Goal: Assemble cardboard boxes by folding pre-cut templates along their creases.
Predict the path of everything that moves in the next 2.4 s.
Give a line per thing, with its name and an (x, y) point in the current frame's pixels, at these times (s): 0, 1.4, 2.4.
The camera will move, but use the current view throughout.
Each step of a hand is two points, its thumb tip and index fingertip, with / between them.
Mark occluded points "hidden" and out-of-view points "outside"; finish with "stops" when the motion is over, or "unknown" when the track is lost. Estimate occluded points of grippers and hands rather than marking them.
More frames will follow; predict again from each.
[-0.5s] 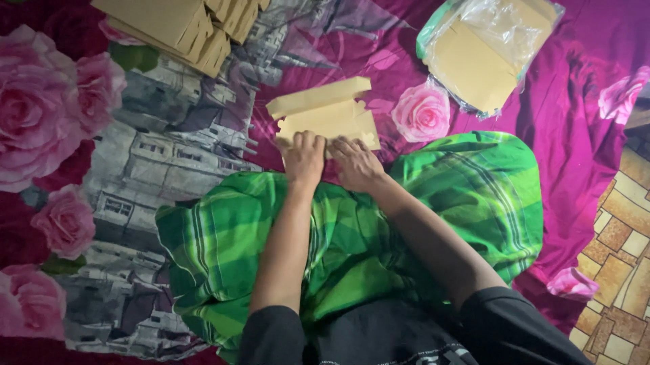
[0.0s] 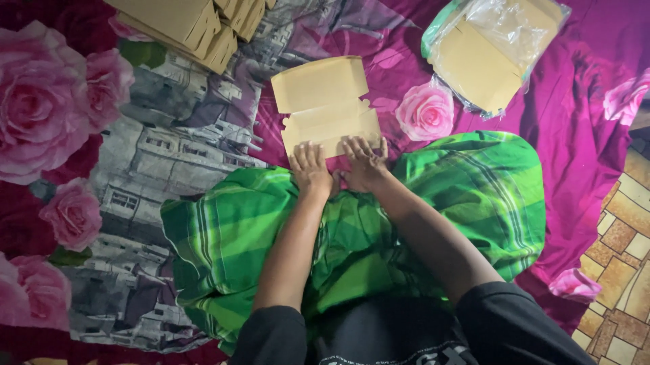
right hand: (342, 172)/(342, 143) (356, 163)/(359, 127) (362, 153)/(354, 147)

